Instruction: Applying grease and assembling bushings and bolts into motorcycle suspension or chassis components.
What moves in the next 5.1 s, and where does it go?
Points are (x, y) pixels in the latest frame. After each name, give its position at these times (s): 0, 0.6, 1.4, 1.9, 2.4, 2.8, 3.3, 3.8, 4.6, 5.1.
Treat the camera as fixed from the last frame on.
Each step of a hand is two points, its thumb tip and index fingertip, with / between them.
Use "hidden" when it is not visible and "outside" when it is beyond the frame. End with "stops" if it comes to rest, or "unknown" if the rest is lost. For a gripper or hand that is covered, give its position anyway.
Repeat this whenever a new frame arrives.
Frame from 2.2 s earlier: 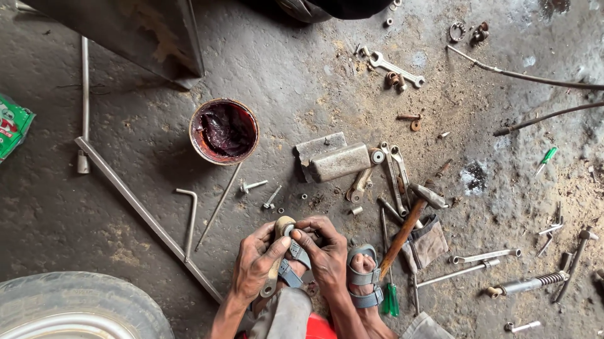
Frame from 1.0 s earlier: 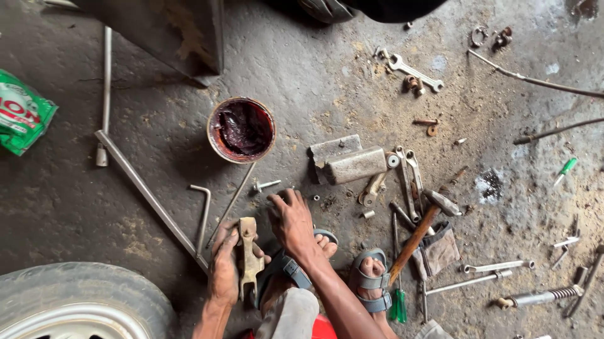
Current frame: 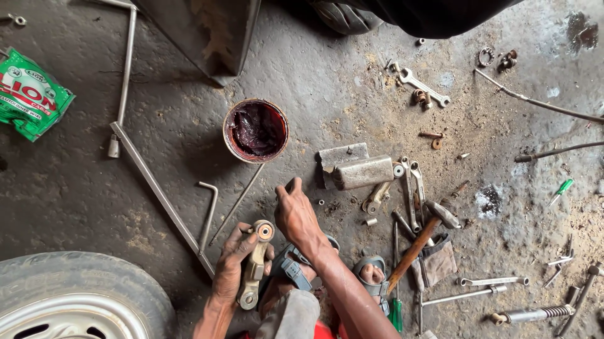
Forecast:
forked metal suspension link: (256, 264) (265, 259) (284, 257) (285, 257) (263, 214) (269, 197) (264, 193) (312, 237) (427, 172) (403, 137)
round metal washer cap: (275, 200) (288, 216) (297, 238) (298, 238) (271, 211) (283, 212) (298, 215) (316, 217) (442, 146) (414, 116)
left hand: (256, 233)/(262, 236) (270, 235)/(273, 228) (294, 248)/(292, 232) (294, 244)/(295, 231) (276, 214)/(266, 207) (279, 197)/(262, 189) (274, 195)/(260, 188) (315, 224)/(318, 210) (324, 235)/(325, 231) (306, 234)/(309, 234)
right hand: (284, 206)/(281, 192) (288, 218)/(286, 206) (296, 237)/(297, 213) (301, 238)/(294, 222) (295, 241)/(293, 231) (301, 242)/(298, 236) (305, 242)/(302, 237) (319, 222)/(315, 205) (442, 153)/(430, 155) (416, 123)/(409, 121)

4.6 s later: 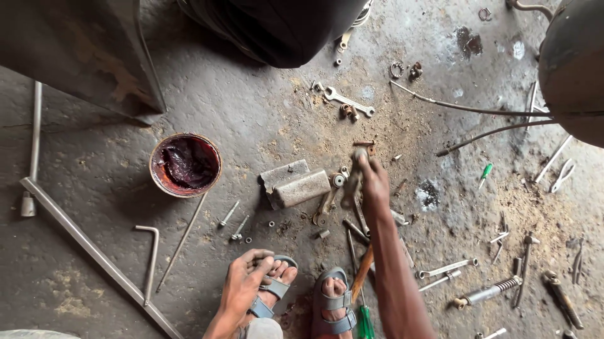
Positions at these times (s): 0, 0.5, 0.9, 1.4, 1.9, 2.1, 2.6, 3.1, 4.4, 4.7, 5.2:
forked metal suspension link: (355, 179) (333, 152) (323, 147) (330, 144) (330, 144) (334, 147) (330, 148) (327, 147) (304, 230) (302, 240) (302, 240)
round metal washer cap: (360, 153) (337, 131) (328, 128) (335, 126) (335, 126) (340, 126) (336, 127) (331, 126) hidden hidden hidden
left hand: (271, 260)/(273, 256) (253, 263)/(259, 262) (253, 266)/(258, 266) (255, 266)/(259, 266) (258, 266)/(261, 268) (255, 268)/(258, 269) (254, 270)/(257, 272) (252, 270)/(255, 273) stops
right hand: (362, 160)/(355, 163) (340, 137)/(335, 136) (331, 132)/(337, 130) (360, 205)/(361, 201) (338, 131)/(351, 118) (335, 124)/(341, 126) (332, 124)/(341, 127) (326, 123)/(340, 123) (294, 227)/(309, 215) (325, 210)/(338, 202) (332, 179)/(342, 182)

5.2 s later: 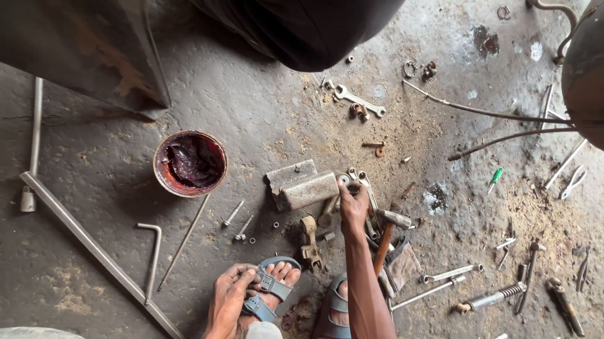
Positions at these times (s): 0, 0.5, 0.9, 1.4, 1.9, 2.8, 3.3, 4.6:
forked metal suspension link: (332, 201) (340, 226) (247, 273) (202, 286) (219, 283) (224, 282) (216, 297) (211, 299)
silver bolt: (244, 226) (244, 226) (244, 226) (244, 226) (235, 262) (235, 266) (220, 268) (218, 263)
left hand: (252, 271)/(258, 272) (258, 268)/(261, 264) (245, 251)/(257, 246) (200, 259)/(202, 252) (227, 263)/(221, 247) (234, 272)/(227, 250) (191, 267)/(225, 259) (189, 264)/(221, 256)
right hand: (341, 182)/(349, 185) (345, 206)/(344, 206) (258, 263)/(260, 246) (240, 250)/(236, 235) (247, 271)/(244, 266) (235, 270)/(243, 251) (252, 250)/(254, 234) (245, 246)/(246, 240)

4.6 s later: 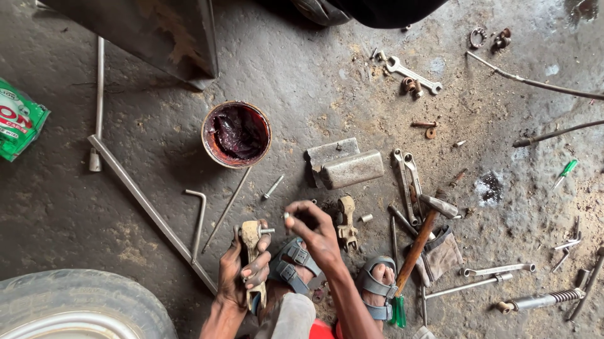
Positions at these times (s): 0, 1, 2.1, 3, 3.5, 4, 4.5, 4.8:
forked metal suspension link: (252, 264) (260, 265) (258, 266) (211, 205) (210, 201) (210, 211) stops
silver bolt: (260, 231) (268, 235) (267, 237) (202, 185) (204, 182) (214, 187) stops
silver bolt: (273, 186) (273, 186) (273, 186) (273, 186) (273, 186) (273, 186) (291, 202) (328, 213)
small hex nut: (286, 216) (283, 234) (281, 238) (195, 184) (198, 180) stops
left hand: (234, 229)/(264, 225) (241, 229)/(270, 230) (240, 229)/(270, 233) (226, 194)/(208, 185) (229, 190)/(207, 182) (279, 206)/(268, 190) (284, 207)/(279, 205) (319, 218)/(317, 214)
right hand: (286, 218)/(288, 212) (283, 228)/(288, 237) (284, 229)/(285, 249) (293, 229)/(294, 242) (306, 221)/(311, 223) (300, 219)/(301, 204) (290, 229)/(292, 216) (346, 234)/(347, 233)

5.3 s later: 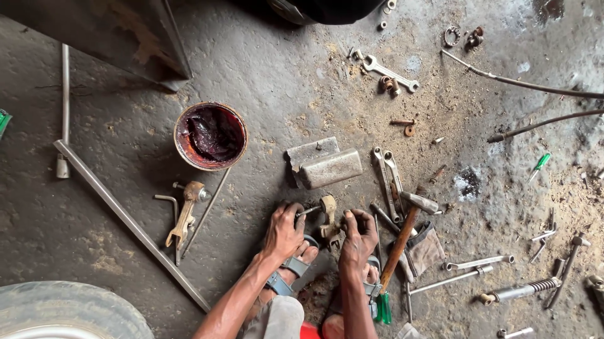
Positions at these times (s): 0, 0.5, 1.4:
left hand: (302, 215)/(300, 211) (310, 213)/(308, 209) (318, 208)/(315, 203)
right hand: (350, 214)/(351, 213) (345, 208)/(344, 207) (336, 203)/(336, 198)

